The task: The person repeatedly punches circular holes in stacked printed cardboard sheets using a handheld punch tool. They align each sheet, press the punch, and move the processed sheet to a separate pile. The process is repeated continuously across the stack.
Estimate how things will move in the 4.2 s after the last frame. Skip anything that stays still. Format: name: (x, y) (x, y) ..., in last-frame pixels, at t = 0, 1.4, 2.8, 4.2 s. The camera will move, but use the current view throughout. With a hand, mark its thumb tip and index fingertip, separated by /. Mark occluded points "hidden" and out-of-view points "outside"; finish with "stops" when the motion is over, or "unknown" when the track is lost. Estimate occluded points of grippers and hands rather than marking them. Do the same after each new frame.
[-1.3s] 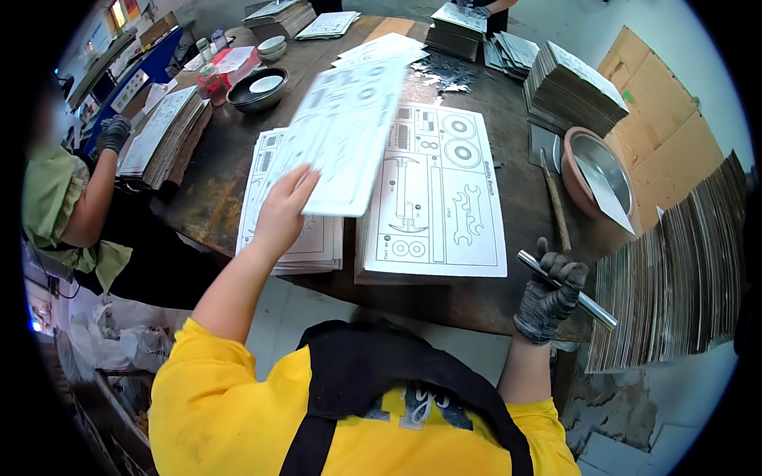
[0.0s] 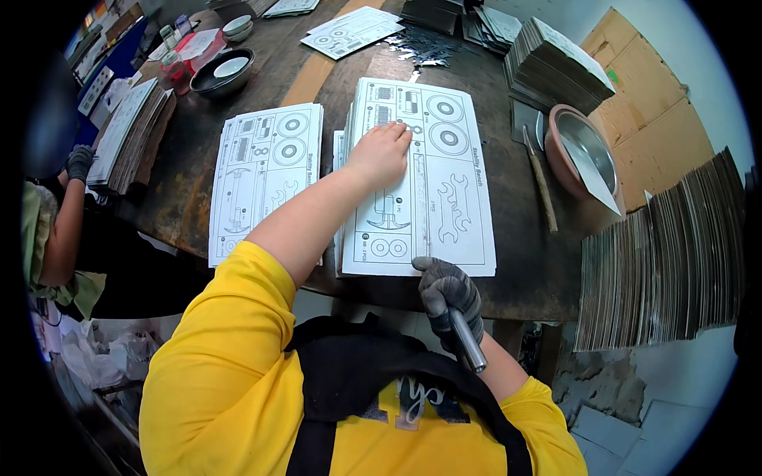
metal punch rod: (458, 327) (428, 207) (539, 223) (451, 319)
left hand: (402, 151)/(408, 132) (393, 214)/(399, 188) (401, 196)/(408, 178) (416, 169)/(422, 154)
right hand: (421, 292)/(428, 301) (422, 221)/(441, 188) (505, 206)/(508, 186) (408, 282)/(420, 285)

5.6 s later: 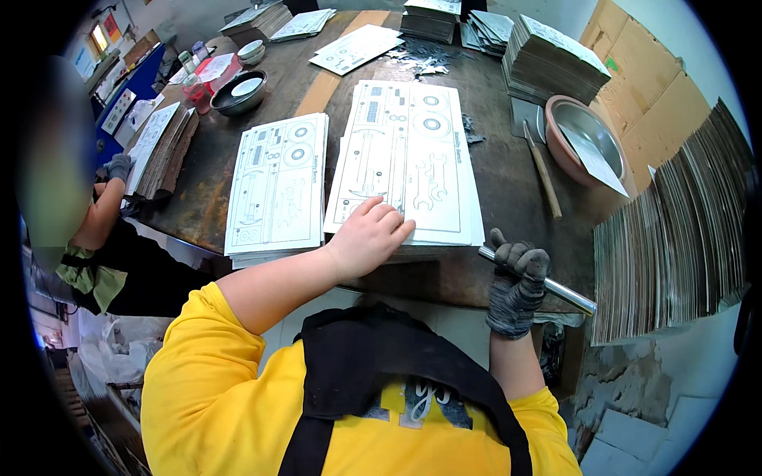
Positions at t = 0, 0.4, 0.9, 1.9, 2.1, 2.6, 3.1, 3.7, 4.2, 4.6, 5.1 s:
metal punch rod: (538, 280) (560, 260) (561, 246) (450, 141) (449, 140) (446, 301) (536, 289) (497, 208) (440, 187) (438, 138) (433, 276)
printed cardboard sheet: (402, 157) (388, 155) (304, 95) (277, 170) (277, 170) (277, 170) (277, 170) hidden hidden hidden hidden
printed cardboard sheet: hidden hidden (409, 165) (409, 165) (409, 165) (409, 165) (411, 164) (270, 177) (276, 175) stops
left hand: (393, 244)/(410, 224) (381, 229)/(408, 204) (266, 166)/(284, 132) (404, 147)/(403, 127) (404, 147)/(404, 127) (401, 145)/(403, 127) (419, 245)/(441, 228) (262, 238)/(275, 217) (390, 138)/(400, 121) (397, 140)/(402, 126) (397, 141)/(402, 127)
right hand: (539, 256)/(520, 274) (564, 237)/(547, 254) (572, 221)/(552, 237) (431, 123)/(428, 138) (426, 124)/(423, 137) (406, 269)/(420, 276) (533, 264)/(526, 286) (495, 186)/(476, 187) (424, 174)/(428, 193) (434, 118)/(427, 134) (400, 259)/(408, 265)

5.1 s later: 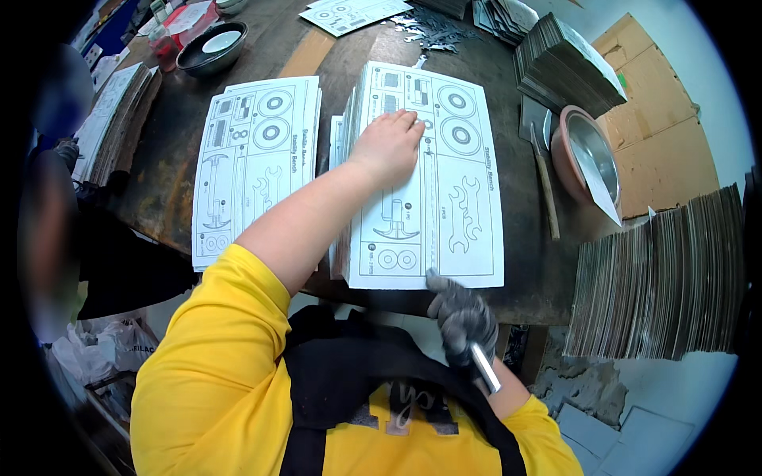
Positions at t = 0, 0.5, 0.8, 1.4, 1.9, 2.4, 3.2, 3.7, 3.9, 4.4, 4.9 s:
metal punch rod: (473, 345) (531, 343) (551, 351) (521, 223) (469, 179) (492, 315) (533, 333) (477, 162) (477, 169) (467, 346) (539, 345)
printed cardboard sheet: (429, 170) (433, 175) (421, 172) (253, 167) (253, 167) (253, 167) hidden hidden hidden hidden hidden
printed cardboard sheet: hidden hidden (423, 169) (423, 169) (423, 169) (423, 169) (292, 114) (257, 164) stops
left hand: (413, 141)/(419, 122) (419, 288)/(456, 260) (400, 239)/(442, 209) (340, 190)/(358, 165) (413, 155)/(419, 131) (411, 149)/(420, 125) (247, 209)/(259, 183) (403, 159)/(412, 132) (411, 158)/(417, 131) (409, 150)/(413, 129) (416, 281)/(450, 258)
right hand: (437, 325)/(441, 325) (552, 336)/(522, 344) (569, 345)/(544, 354) (532, 203)/(512, 219) (449, 154)/(443, 159) (503, 291)/(478, 312) (548, 326)/(529, 334) (476, 138)/(462, 154) (470, 145)/(459, 158) (435, 323)/(443, 329) (552, 332)/(531, 346)

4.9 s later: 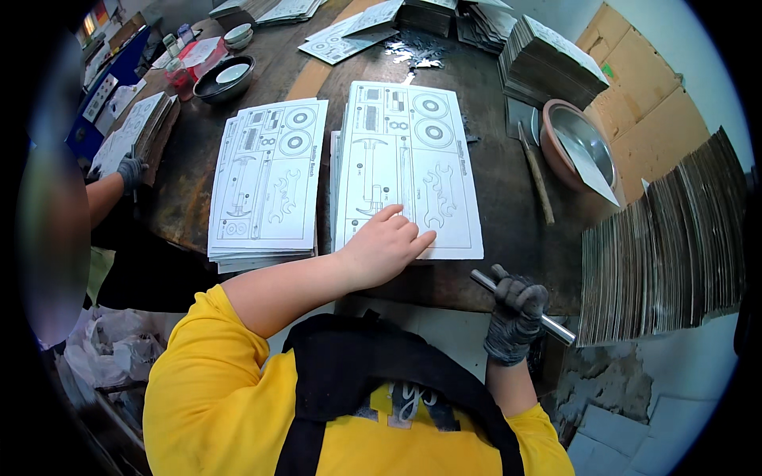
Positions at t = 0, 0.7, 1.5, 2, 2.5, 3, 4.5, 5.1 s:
metal punch rod: (524, 307) (499, 227) (436, 286) (507, 293) (537, 279) (445, 151) (552, 267) (532, 235)
printed cardboard sheet: (407, 164) (268, 174) (265, 170) (265, 170) hidden hidden hidden hidden
printed cardboard sheet: hidden (401, 162) (401, 162) (408, 164) (292, 128) (263, 173) (263, 173) hidden
printed cardboard sheet: hidden hidden hidden hidden (406, 164) (406, 164) (401, 166) (255, 168)
left hand: (404, 259)/(431, 233) (267, 229)/(283, 206) (390, 153)/(394, 136) (404, 259)/(427, 233) (253, 204)/(268, 178) (389, 161)/(396, 137) (403, 259)/(428, 235) (249, 240)/(260, 217)
right hand: (534, 289)/(519, 311) (511, 207)/(497, 231) (407, 266)/(407, 266) (521, 273)/(502, 294) (551, 260)/(536, 284) (438, 128)/(433, 146) (574, 253)/(553, 270) (547, 216)/(534, 237)

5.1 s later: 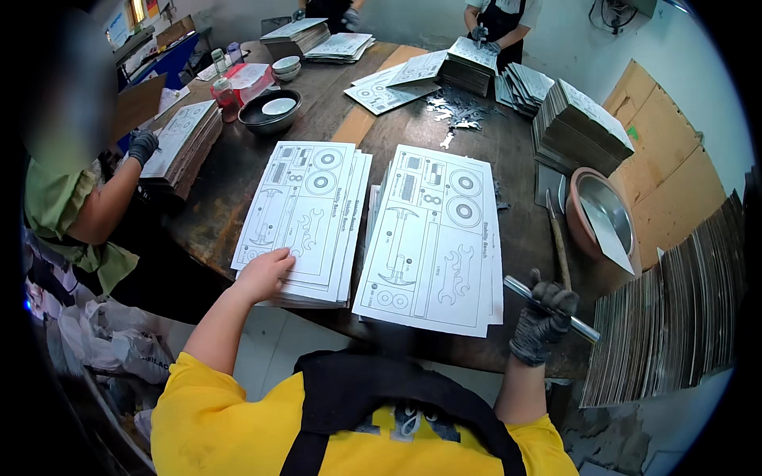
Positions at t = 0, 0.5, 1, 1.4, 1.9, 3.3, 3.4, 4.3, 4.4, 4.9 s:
metal punch rod: (551, 309) (491, 227) (475, 234) (465, 351) (546, 364) (472, 315) (467, 354) (569, 347) (567, 343) (563, 332)
printed cardboard sheet: (429, 236) (429, 236) (429, 236) (429, 236) (441, 243) (302, 209) (302, 209) (302, 209) (302, 209) hidden
printed cardboard sheet: hidden hidden hidden hidden hidden (444, 232) (444, 232) (433, 226) (438, 231) (306, 202)
left hand: (283, 278)/(297, 259) (430, 241)/(437, 224) (434, 224)/(439, 203) (433, 220)/(438, 201) (419, 316)/(450, 299) (429, 219)/(434, 201) (429, 219)/(434, 201) (423, 307)/(452, 285) (437, 311)/(464, 289) (283, 262)/(298, 249)
right hand: (567, 294)/(553, 311) (493, 206)/(482, 223) (460, 216)/(452, 215) (440, 327)/(444, 338) (559, 351)/(545, 366) (448, 298)/(445, 285) (445, 318)/(443, 301) (590, 333)/(570, 350) (590, 329)/(570, 345) (584, 316)/(565, 334)

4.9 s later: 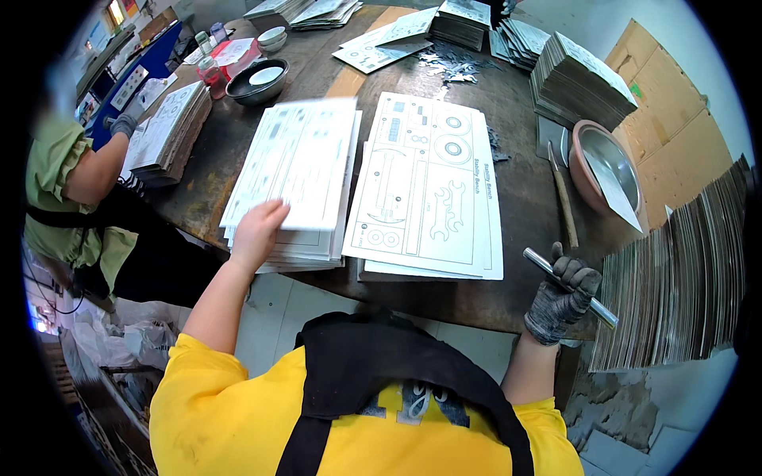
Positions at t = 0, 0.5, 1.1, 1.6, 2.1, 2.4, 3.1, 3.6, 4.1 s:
metal punch rod: (570, 287) (481, 173) (464, 194) (490, 278) (564, 300) (538, 276) (472, 176) (465, 321) (543, 306)
printed cardboard sheet: (419, 178) (419, 178) (419, 178) (419, 178) (415, 182) (297, 161) (299, 167) stops
left hand: (274, 225)/(287, 211) (403, 227)/(413, 207) (421, 171)/(421, 148) (419, 171)/(424, 149) (396, 239)/(423, 218) (271, 228)/(286, 209) (425, 185)/(429, 161) (423, 180)/(428, 158) (431, 275)/(453, 254)
right hand: (593, 269)/(573, 289) (482, 153)/(473, 171) (446, 177)/(441, 183) (491, 257)/(481, 279) (582, 283)/(565, 301) (556, 258)/(539, 276) (466, 158)/(460, 169) (449, 289)/(437, 286) (563, 287)/(542, 304)

